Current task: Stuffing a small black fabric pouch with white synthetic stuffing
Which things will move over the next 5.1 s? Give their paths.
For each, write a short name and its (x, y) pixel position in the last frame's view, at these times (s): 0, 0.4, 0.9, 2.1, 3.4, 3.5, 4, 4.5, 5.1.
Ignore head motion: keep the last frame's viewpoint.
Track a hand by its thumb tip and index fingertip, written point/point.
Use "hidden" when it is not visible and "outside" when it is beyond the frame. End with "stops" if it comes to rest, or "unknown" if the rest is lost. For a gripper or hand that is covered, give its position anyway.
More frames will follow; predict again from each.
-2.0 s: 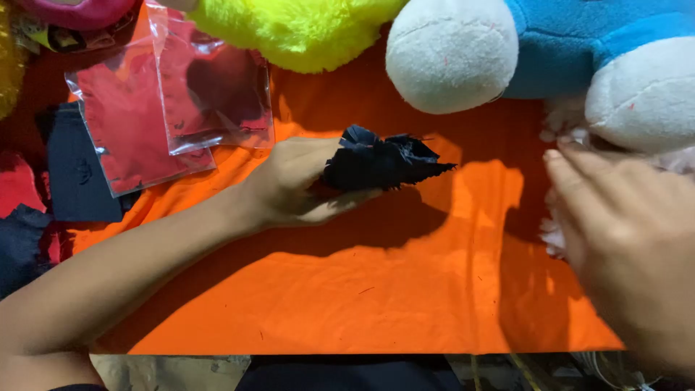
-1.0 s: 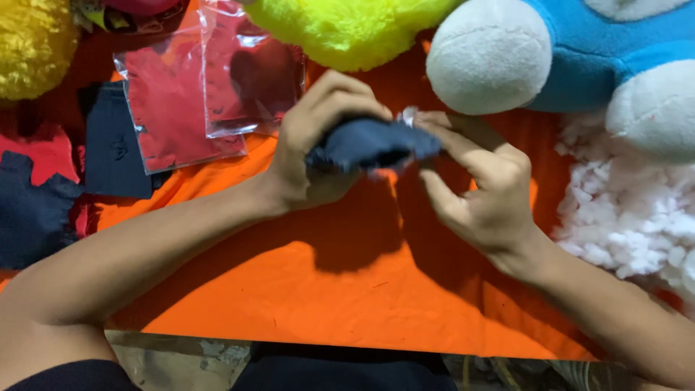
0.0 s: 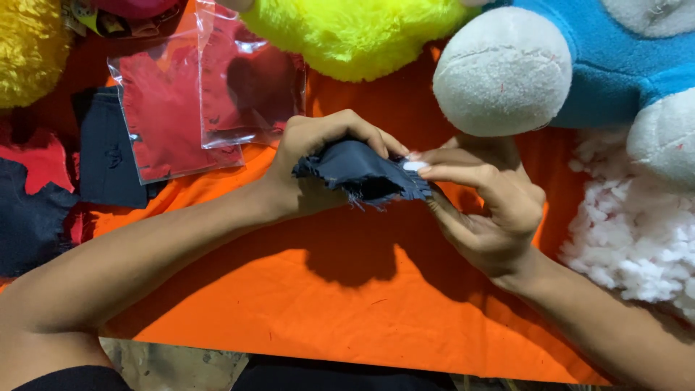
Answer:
small black fabric pouch: (364, 174) (358, 164) (381, 164) (377, 175) (391, 163) (393, 162) (400, 167) stops
white stuffing tuft: (414, 166) (419, 160) (443, 196) (410, 198) (433, 177) (434, 180) (428, 202) (409, 204) (399, 216)
left hand: (391, 186)/(383, 158) (394, 179)/(376, 151) (393, 177)/(388, 141) (391, 174)/(389, 152) (368, 201)/(365, 196) (376, 200)/(373, 194) (366, 191)/(386, 162) (387, 202)/(399, 180) (396, 200)/(385, 194)
right hand: (417, 183)/(425, 172) (417, 174)/(430, 166) (444, 214)/(458, 207) (421, 223)/(421, 205) (435, 174)/(448, 175) (435, 177)/(447, 179) (414, 214)/(439, 210) (416, 210)/(415, 202) (416, 234)/(405, 221)

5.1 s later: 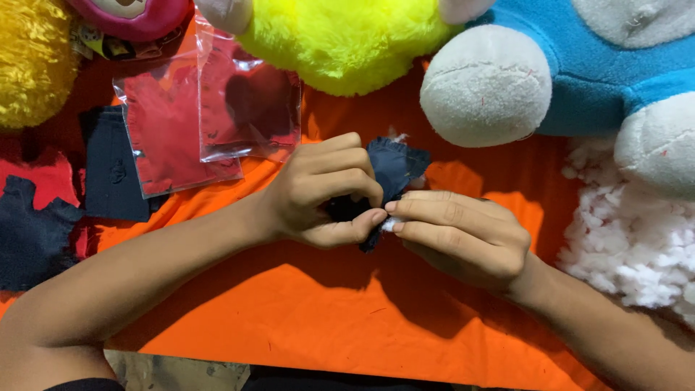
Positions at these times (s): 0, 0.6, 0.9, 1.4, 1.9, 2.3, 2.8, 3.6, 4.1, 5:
small black fabric pouch: (391, 177) (390, 182) (392, 184) (398, 230) (385, 187) (390, 200) (391, 197) (387, 202) (389, 204) (357, 133)
white stuffing tuft: (400, 138) (400, 138) (400, 138) (400, 138) (400, 138) (400, 138) (400, 138) (400, 138) (400, 138) (383, 200)
left hand: (386, 208)/(376, 203) (379, 217)/(375, 206) (380, 222)/(378, 211) (377, 305)/(396, 202) (364, 189)/(370, 166) (373, 208)/(379, 180) (374, 207)/(377, 180) (374, 208)/(380, 187) (372, 208)/(378, 187) (316, 148)/(343, 149)
right hand: (407, 241)/(396, 228) (387, 226)/(397, 214) (398, 219)/(400, 205) (442, 237)/(431, 218) (429, 232)/(434, 206) (389, 231)/(424, 217) (392, 223)/(407, 217) (393, 209)/(400, 225) (396, 216)/(411, 222) (380, 213)/(394, 186)

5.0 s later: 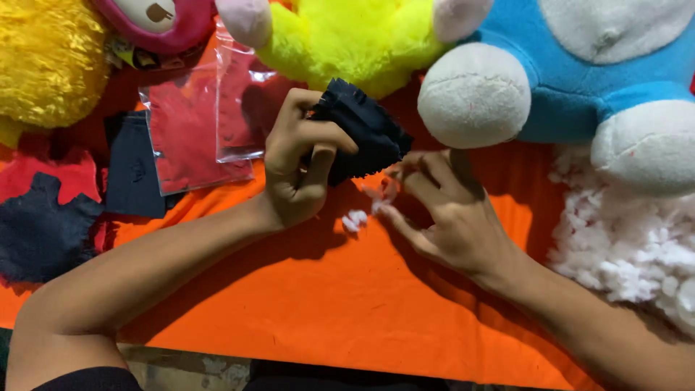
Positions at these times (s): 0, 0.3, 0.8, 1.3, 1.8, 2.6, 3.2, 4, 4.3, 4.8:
small black fabric pouch: (363, 130) (370, 129) (376, 139) (384, 157) (383, 174) (401, 190) (412, 198) (422, 217) (420, 220) (353, 122)
white stuffing tuft: (384, 193) (387, 192) (411, 171) (422, 190) (419, 184) hidden hidden hidden hidden hidden
left hand: (326, 142)/(350, 145) (342, 133)/(353, 116) (357, 156)/(376, 164) (375, 188)/(368, 183) (380, 198)/(372, 187) (396, 197)/(385, 162) (384, 197)/(389, 170) (394, 208)/(408, 183) (396, 209)/(410, 193) (339, 131)/(322, 118)
right hand: (382, 207)/(395, 183) (404, 188)/(402, 176) (426, 177)/(421, 170) (428, 200)/(437, 193) (428, 203)/(425, 183) (412, 189)/(420, 174) (423, 195)/(418, 180) (407, 205)/(410, 202) (407, 211)/(414, 208) (371, 240)/(393, 166)

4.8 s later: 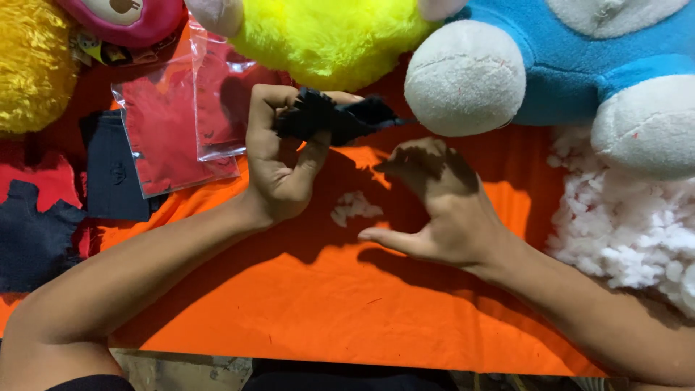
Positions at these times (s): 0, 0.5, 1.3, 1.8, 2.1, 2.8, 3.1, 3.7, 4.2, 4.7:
small black fabric pouch: (337, 118) (373, 155) (368, 155) (374, 164) (372, 172) (379, 190) (373, 184) (372, 181) (377, 184) (371, 163)
white stuffing tuft: (370, 210) (396, 176) (436, 191) (414, 182) (412, 189) hidden hidden hidden hidden hidden
left hand: (322, 129)/(304, 116) (352, 160)/(329, 151) (372, 167)/(334, 148) (369, 177)/(334, 159) (374, 189)/(347, 160) (367, 223)/(360, 172) (369, 214)/(352, 163) (364, 200)/(348, 154) (369, 207)/(350, 156) (369, 185)/(364, 138)
right hand: (364, 239)/(383, 161) (412, 180)/(423, 167) (452, 190)/(448, 173) (421, 191)/(427, 181) (412, 189)/(422, 187) (382, 222)/(410, 195) (377, 225)/(404, 195) (387, 211)/(419, 210) (395, 206)/(406, 210) (390, 201)/(420, 164)

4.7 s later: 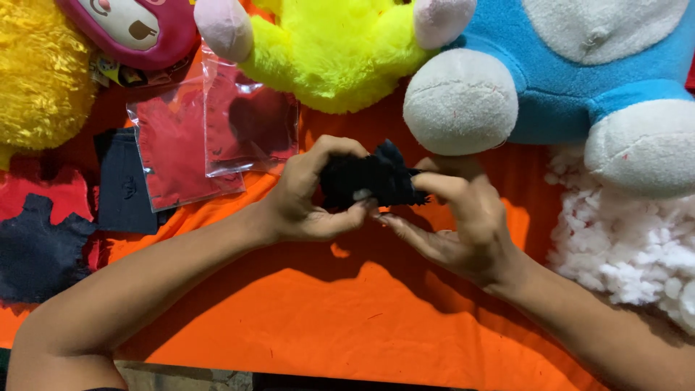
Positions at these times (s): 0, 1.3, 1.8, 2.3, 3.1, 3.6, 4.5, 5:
small black fabric pouch: (371, 180) (360, 193) (365, 198) (364, 199) (365, 203) (365, 206) (382, 199) (345, 139)
white stuffing tuft: hidden (431, 197) (412, 206) (405, 199) hidden hidden hidden hidden
white stuffing tuft: hidden hidden hidden hidden hidden hidden (359, 228) (386, 223)
left hand: (369, 201)/(364, 157) (376, 214)/(363, 179) (363, 204)/(365, 186) (360, 194)/(366, 184) (363, 203)/(367, 190) (367, 210)/(364, 195) (381, 210)/(383, 180) (336, 159)/(314, 141)
right hand: (389, 217)/(418, 182) (437, 203)/(446, 199) (421, 217)/(419, 210) (409, 210)/(441, 199) (394, 226)/(399, 207) (400, 222)/(402, 212) (395, 219)/(405, 227) (379, 251)/(344, 235)

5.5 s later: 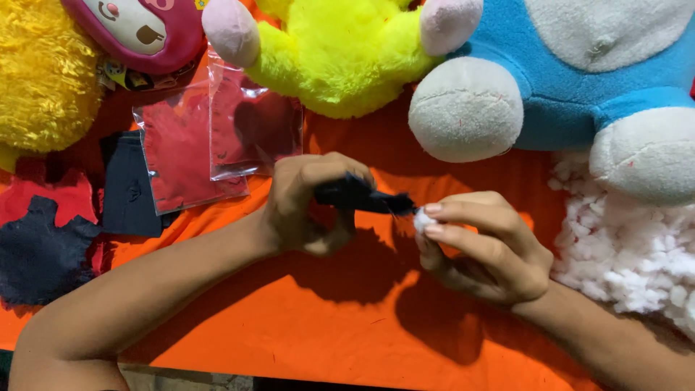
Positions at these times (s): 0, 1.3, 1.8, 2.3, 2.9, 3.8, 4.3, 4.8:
small black fabric pouch: (362, 197) (367, 201) (364, 204) (371, 216) (372, 223) (374, 214) stops
white stuffing tuft: (424, 222) (425, 225) (410, 216) hidden hidden hidden hidden hidden
left hand: (360, 198)/(363, 175) (369, 216)/(362, 179) (368, 214)/(361, 184) (367, 231)/(372, 196) (362, 244)/(372, 209) (369, 217)/(373, 192) (364, 213)/(363, 188) (368, 214)/(366, 193)
right hand: (416, 229)/(428, 227) (424, 233)/(439, 224) (418, 227)/(429, 218) (395, 241)/(402, 212) (384, 248)/(398, 232) (394, 234)/(403, 240) (392, 238)/(396, 229) (386, 224)/(404, 238)

